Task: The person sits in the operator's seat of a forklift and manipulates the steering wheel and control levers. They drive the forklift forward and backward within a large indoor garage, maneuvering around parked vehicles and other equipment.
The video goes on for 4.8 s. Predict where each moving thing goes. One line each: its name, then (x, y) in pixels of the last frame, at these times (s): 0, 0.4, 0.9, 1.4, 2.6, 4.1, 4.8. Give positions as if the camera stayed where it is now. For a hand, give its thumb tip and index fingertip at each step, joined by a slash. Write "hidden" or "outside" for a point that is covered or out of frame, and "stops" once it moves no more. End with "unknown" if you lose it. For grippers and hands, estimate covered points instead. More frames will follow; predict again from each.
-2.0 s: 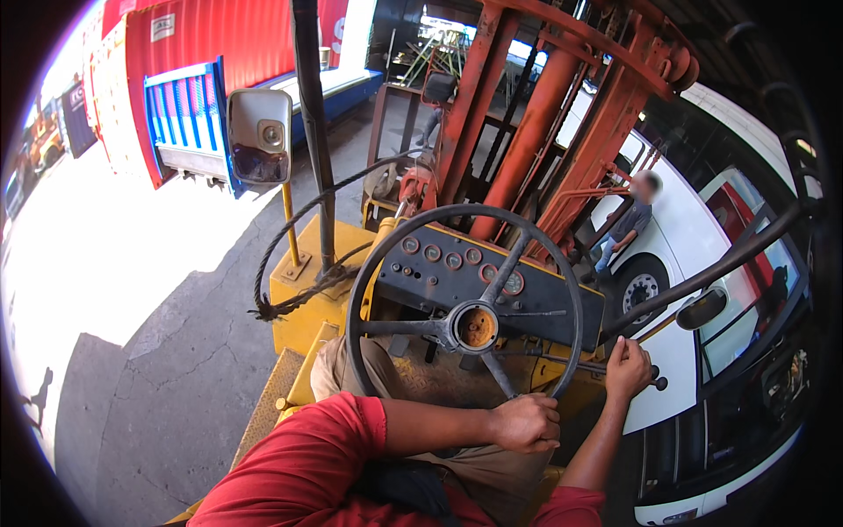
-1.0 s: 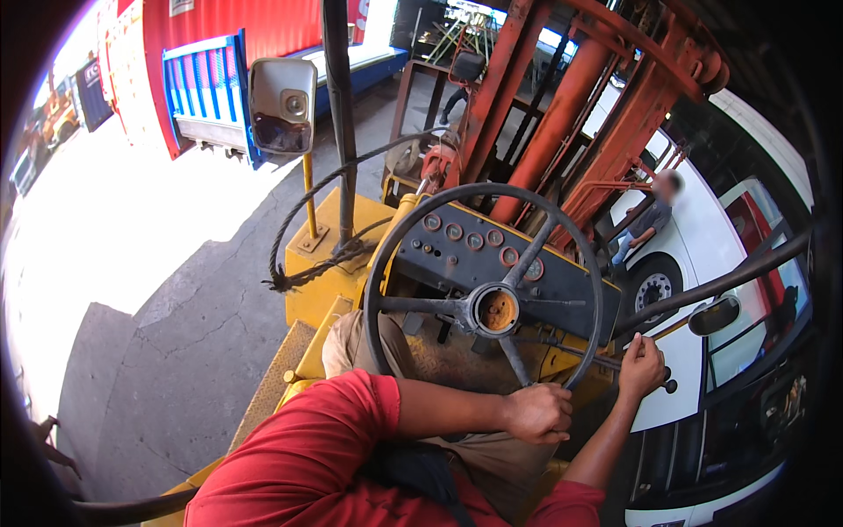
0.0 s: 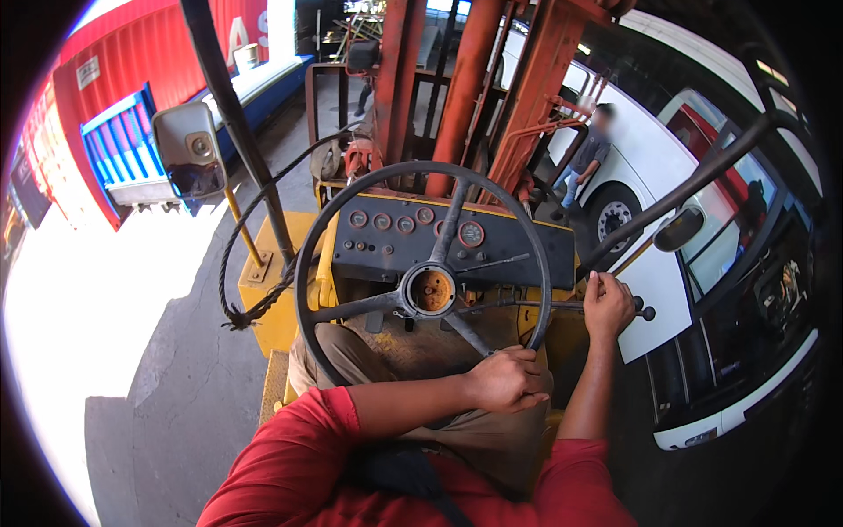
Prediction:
thin gear shift lever: (507, 304) (507, 304) (507, 304) (507, 304) (507, 304) (507, 304) (478, 318)
right hand: (594, 273)/(598, 281) (587, 285)/(590, 295) (588, 285)/(590, 292) (587, 282)/(590, 290) (589, 283)/(592, 296) (589, 335)/(607, 323) (473, 333)/(491, 307)

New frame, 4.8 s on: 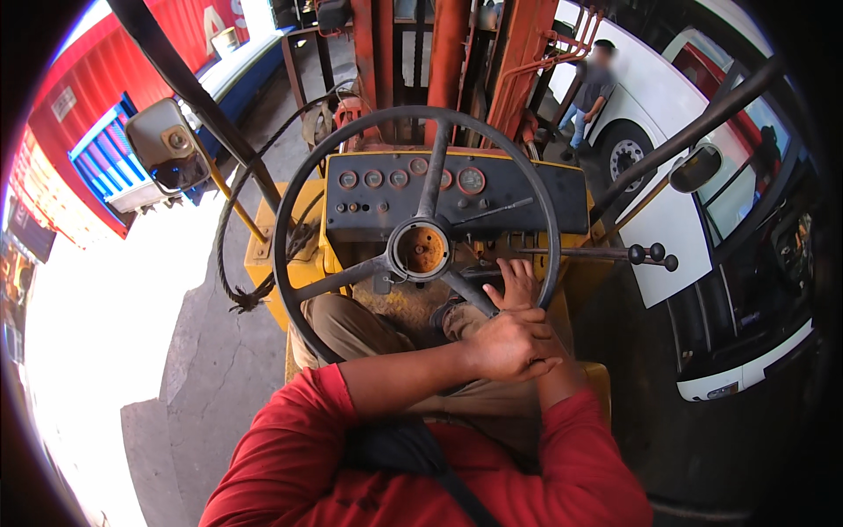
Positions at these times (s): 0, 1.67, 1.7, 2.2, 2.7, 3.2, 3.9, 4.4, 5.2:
black three-spoke steering wheel: (420, 249) (422, 250) (422, 251) (376, 233) (382, 235) (382, 237) (387, 239) (400, 256) (395, 254)
control lever with black knob: (593, 252) (570, 249) (571, 251) (585, 263) (589, 264) (584, 265) (590, 268) (586, 276) (594, 271)
thin gear shift lever: (485, 273) (470, 290) stops
yellow forklift with orange mast: (450, 194) (472, 198) (472, 198) (469, 198) (473, 194) (471, 196) (474, 197) (465, 212) (457, 206)
left hand: (555, 361)/(542, 354) (487, 400)/(481, 389) (472, 408)/(466, 396) (303, 313)/(304, 293) (284, 236)/(273, 261) (284, 235)/(274, 261) (282, 241)/(271, 263) (286, 260)/(281, 280) (361, 109)/(339, 127)
right hand: (483, 288)/(500, 258) (581, 220)/(596, 225) (578, 219)/(593, 225) (596, 230)/(609, 232) (597, 244)/(608, 251) (596, 244)/(604, 246) (602, 247)/(611, 250) (607, 255)/(618, 260) (609, 249)/(624, 256)

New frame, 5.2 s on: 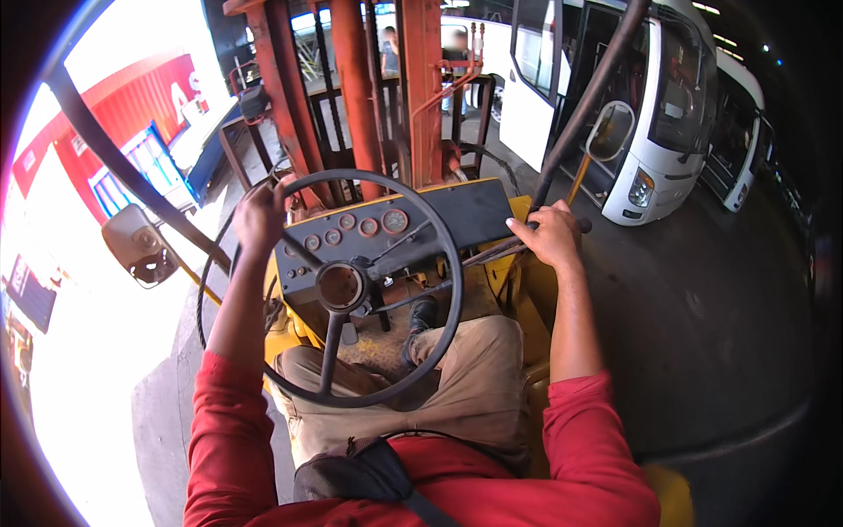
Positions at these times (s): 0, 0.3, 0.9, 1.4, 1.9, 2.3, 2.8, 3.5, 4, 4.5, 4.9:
black three-spoke steering wheel: (340, 286) (344, 283) (316, 278) (308, 278) (299, 282) (298, 280) (313, 283) (311, 282) (312, 282) (311, 284) (305, 287)
control lever with black knob: (504, 246) (513, 241) (520, 239) (501, 234) (477, 241) (475, 239) (500, 242) (496, 243) (495, 243) (491, 246) (484, 250)
yellow forklift with orange mast: (389, 235) (372, 236) (346, 235) (344, 228) (388, 222) (386, 221) (359, 224) (361, 224) (358, 225) (362, 229) (384, 227)
left hand: (282, 185)/(271, 203) (405, 156)/(397, 164) (310, 383)/(292, 388) (247, 336)/(242, 353) (228, 331)/(229, 349) (226, 332)/(230, 349) (246, 341)/(244, 357) (247, 343)/(244, 356) (250, 342)/(246, 356) (249, 343)/(246, 358) (242, 343)/(242, 358)
right hand: (509, 224)/(531, 224) (518, 218)/(536, 217) (527, 212)/(548, 210) (507, 206)/(530, 209) (480, 212)/(502, 210) (477, 209)/(500, 210) (508, 214)/(534, 220) (506, 214)/(532, 218) (504, 213)/(531, 219) (498, 217)/(524, 220) (488, 222)/(512, 221)

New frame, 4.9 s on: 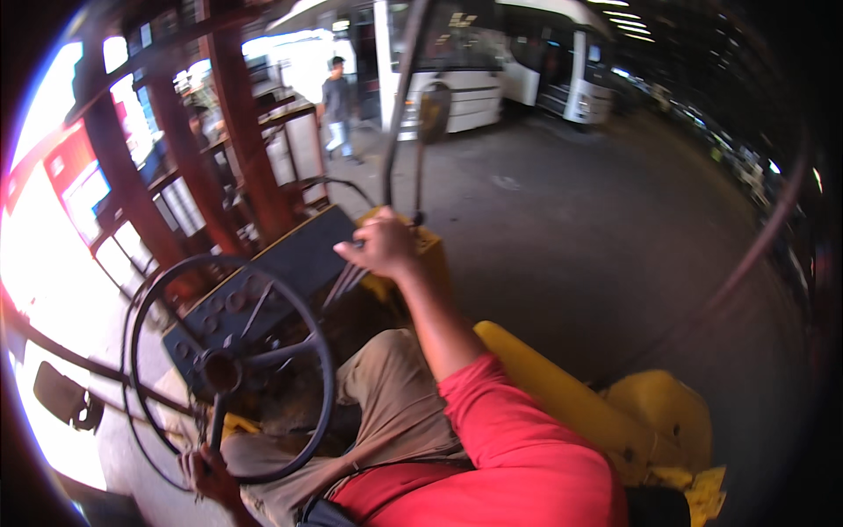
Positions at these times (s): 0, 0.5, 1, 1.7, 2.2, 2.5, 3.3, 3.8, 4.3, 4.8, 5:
black three-spoke steering wheel: (221, 373) (221, 369) (219, 370) (227, 371) (226, 370) (245, 352) (309, 390) outside outside outside outside
control lever with black knob: (346, 274) (347, 277) (347, 276) (348, 276) (355, 267) (382, 250) (452, 265) (553, 336) (639, 390) (682, 425) (690, 432)
yellow forklift with orange mast: (259, 292) (272, 289) (273, 291) (254, 302) (237, 321) (228, 316) (286, 364) (408, 495) outside outside outside
left hand: (201, 447)/(209, 460) (210, 445)/(202, 448) (213, 449)/(205, 448) (214, 447)/(221, 464) (329, 448)/(307, 460) (381, 358)/(364, 363) (224, 285)/(220, 295) outside outside outside (688, 504)/(679, 511)
right hand: (340, 250)/(359, 240) (339, 252)/(357, 243) (338, 250)/(356, 242) (345, 250)/(366, 241) (355, 242)/(378, 237) (379, 220)/(399, 218) (453, 236)/(463, 233) (570, 304)/(576, 295) (662, 366)/(660, 352) (703, 407)/(701, 391) (711, 416)/(709, 400)

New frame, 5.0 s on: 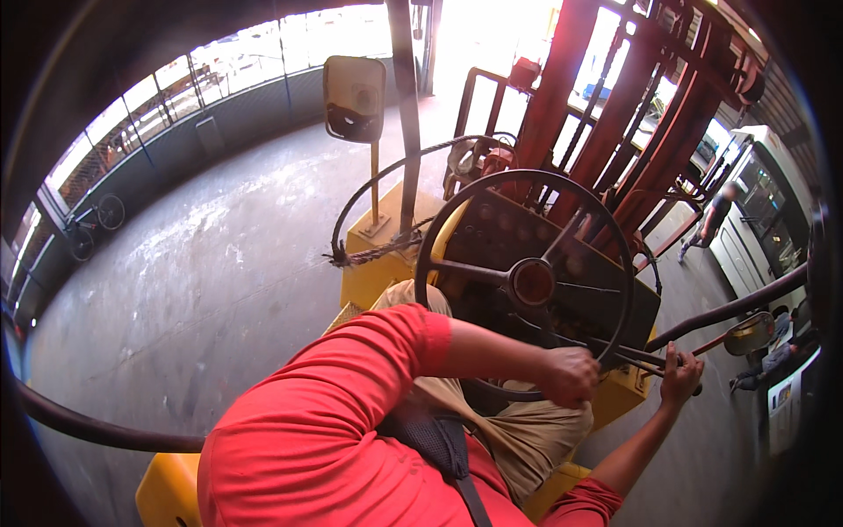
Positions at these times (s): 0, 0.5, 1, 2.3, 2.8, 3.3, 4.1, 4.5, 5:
black three-spoke steering wheel: (531, 282) (503, 340) (445, 429) (388, 507) (391, 487) (364, 491) (344, 506) (336, 433) (333, 378)
control lever with black knob: (647, 358) (636, 422) (607, 495) outside outside outside outside outside outside
yellow forklift with orange mast: (556, 254) (541, 310) (497, 409) (466, 471) (507, 526) outside (476, 526) (441, 479) (390, 428)
left hand: (579, 408)/(572, 394) (635, 290)/(622, 282) (423, 307)/(413, 296) outside outside/(310, 522) outside/(301, 523) outside (507, 455)/(488, 436) (391, 292)/(392, 277)
right hand: (672, 345)/(677, 359) (663, 410)/(664, 422) (638, 492)/(645, 496) outside outside outside outside outside outside

